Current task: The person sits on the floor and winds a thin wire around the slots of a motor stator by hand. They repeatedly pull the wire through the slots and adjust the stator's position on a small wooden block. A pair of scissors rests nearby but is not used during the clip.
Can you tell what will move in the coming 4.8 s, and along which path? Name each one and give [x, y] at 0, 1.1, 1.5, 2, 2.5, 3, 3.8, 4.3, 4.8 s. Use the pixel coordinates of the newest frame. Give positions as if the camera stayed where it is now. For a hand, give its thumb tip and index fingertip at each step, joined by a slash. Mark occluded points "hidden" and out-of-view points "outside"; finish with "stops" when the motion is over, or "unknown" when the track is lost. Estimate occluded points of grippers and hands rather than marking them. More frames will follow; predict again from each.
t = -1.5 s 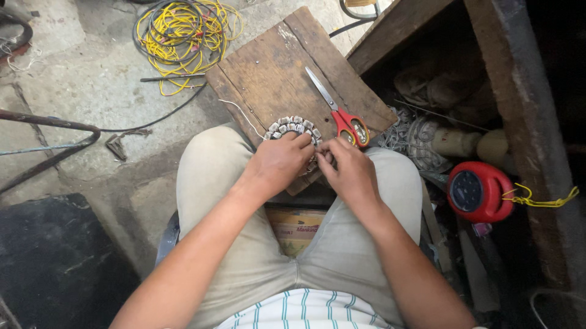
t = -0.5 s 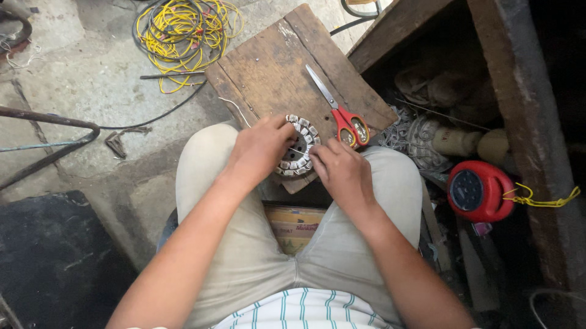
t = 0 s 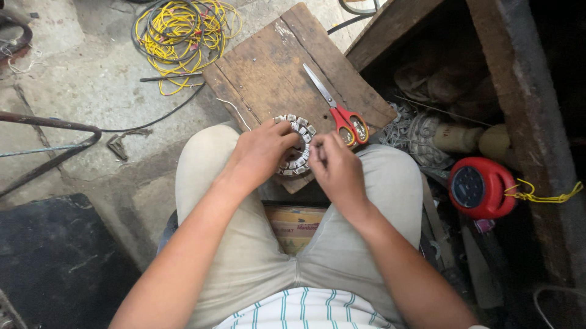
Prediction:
left hand: [286, 154]/[292, 146] [289, 147]/[290, 140] [287, 146]/[292, 139] [300, 159]/[307, 149] [309, 160]/[308, 150] [288, 138]/[291, 128] [288, 142]/[291, 131] [296, 150]/[296, 142] [298, 148]/[295, 142]

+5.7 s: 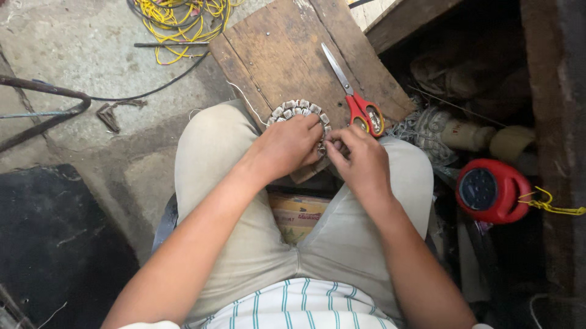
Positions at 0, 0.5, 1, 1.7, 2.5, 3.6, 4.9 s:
thin white wire: [254, 111] [245, 103] [249, 102] [249, 103] [251, 115] [279, 115] [255, 102]
left hand: [315, 148]/[313, 137] [305, 119]/[299, 111] [306, 117]/[301, 110] [306, 120]/[301, 113] [308, 140]/[310, 127] [248, 70]/[245, 48] [295, 133]/[293, 128]
right hand: [327, 145]/[332, 137] [323, 152]/[326, 147] [320, 143]/[324, 140] [314, 150]/[319, 149] [318, 145]/[321, 140] [315, 152]/[319, 148] [325, 150]/[328, 143]

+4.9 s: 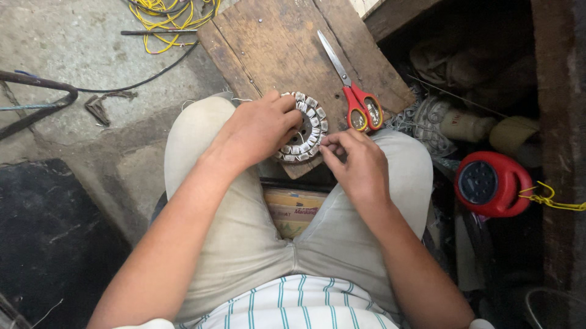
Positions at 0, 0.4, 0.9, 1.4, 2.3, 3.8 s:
thin white wire: [249, 100] [246, 100] [258, 105] [258, 106] [260, 112] [259, 88]
left hand: [292, 133]/[290, 127] [295, 136]/[297, 124] [301, 148]/[305, 144] [297, 145]/[306, 136] [304, 149]/[312, 136] [284, 92]/[287, 70]

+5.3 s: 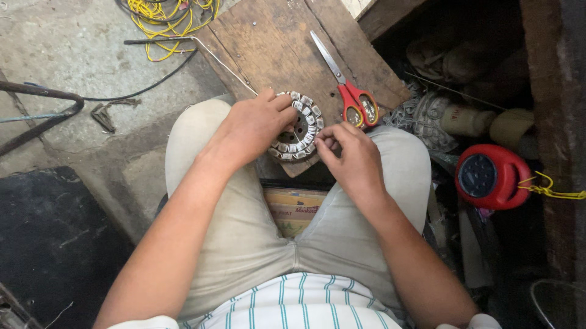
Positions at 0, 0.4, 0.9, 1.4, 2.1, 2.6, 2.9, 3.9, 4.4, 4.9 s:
round motor stator: [291, 126] [292, 128] [290, 124] [288, 125] [291, 126] [297, 124] [300, 122] [298, 121] [298, 116] [303, 116]
thin white wire: [245, 84] [246, 85] [245, 84] [248, 89] [253, 93] [284, 118] [219, 66] [279, 43] [279, 43] [285, 47]
left hand: [284, 129]/[287, 123] [290, 124]/[293, 103] [288, 121]/[292, 109] [293, 148]/[293, 143] [292, 149]/[298, 140] [274, 96]/[276, 116] [104, 13]/[128, 34] [107, 44]/[81, 3] [286, 125]/[292, 124] [293, 123]/[295, 114]
right hand: [318, 142]/[322, 137] [307, 155]/[310, 150] [298, 146]/[306, 146] [317, 132]/[319, 132] [290, 174]/[327, 105] [300, 164]/[331, 91] [310, 161]/[328, 94] [314, 155]/[333, 100] [313, 152]/[329, 101] [310, 155]/[329, 96]

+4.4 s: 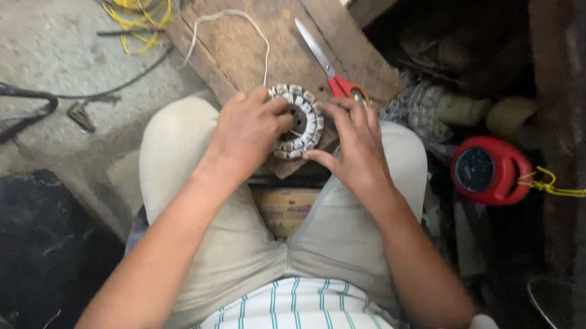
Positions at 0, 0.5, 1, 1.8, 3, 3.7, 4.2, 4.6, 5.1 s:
thin white wire: [266, 42] [273, 46] [273, 47] [241, 87] [218, 96] [230, 105] [222, 102] [231, 105] [235, 107]
left hand: [278, 132]/[284, 130] [285, 129]/[287, 120] [305, 150]/[301, 138] [314, 138]/[303, 140] [274, 131]/[274, 126] [286, 153]/[286, 148] [279, 139]/[279, 126] [287, 148]/[289, 143] [292, 159]/[286, 145]
right hand: [308, 159]/[324, 105] [305, 162]/[323, 99] [309, 163]/[323, 101] [309, 167]/[325, 105] [305, 167]/[316, 110] [293, 173]/[316, 109] [296, 172]/[315, 111] stops

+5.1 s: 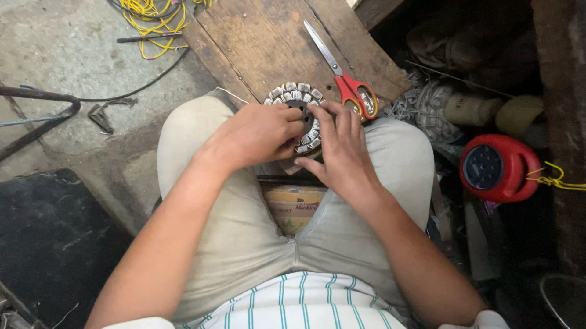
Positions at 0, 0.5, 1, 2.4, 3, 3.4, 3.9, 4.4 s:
round motor stator: [296, 119] [297, 118] [293, 115] [288, 108] [291, 108] [299, 113] stops
thin white wire: [240, 99] [233, 95] [231, 97] [220, 52] [239, 67] [247, 81] [246, 78] [250, 78]
left hand: [294, 149]/[289, 136] [286, 146]/[289, 140] [284, 132]/[284, 119] [152, 22]/outside [269, 108]/[246, 68] [279, 122]/[272, 86] [285, 122]/[292, 118] [286, 120]/[291, 116]
right hand: [300, 163]/[314, 105] [300, 162]/[315, 104] [304, 154]/[314, 104] [381, 129]/[377, 114] [295, 137]/[299, 131] [316, 135]/[321, 128] [328, 129]/[330, 118] [326, 128]/[329, 119]

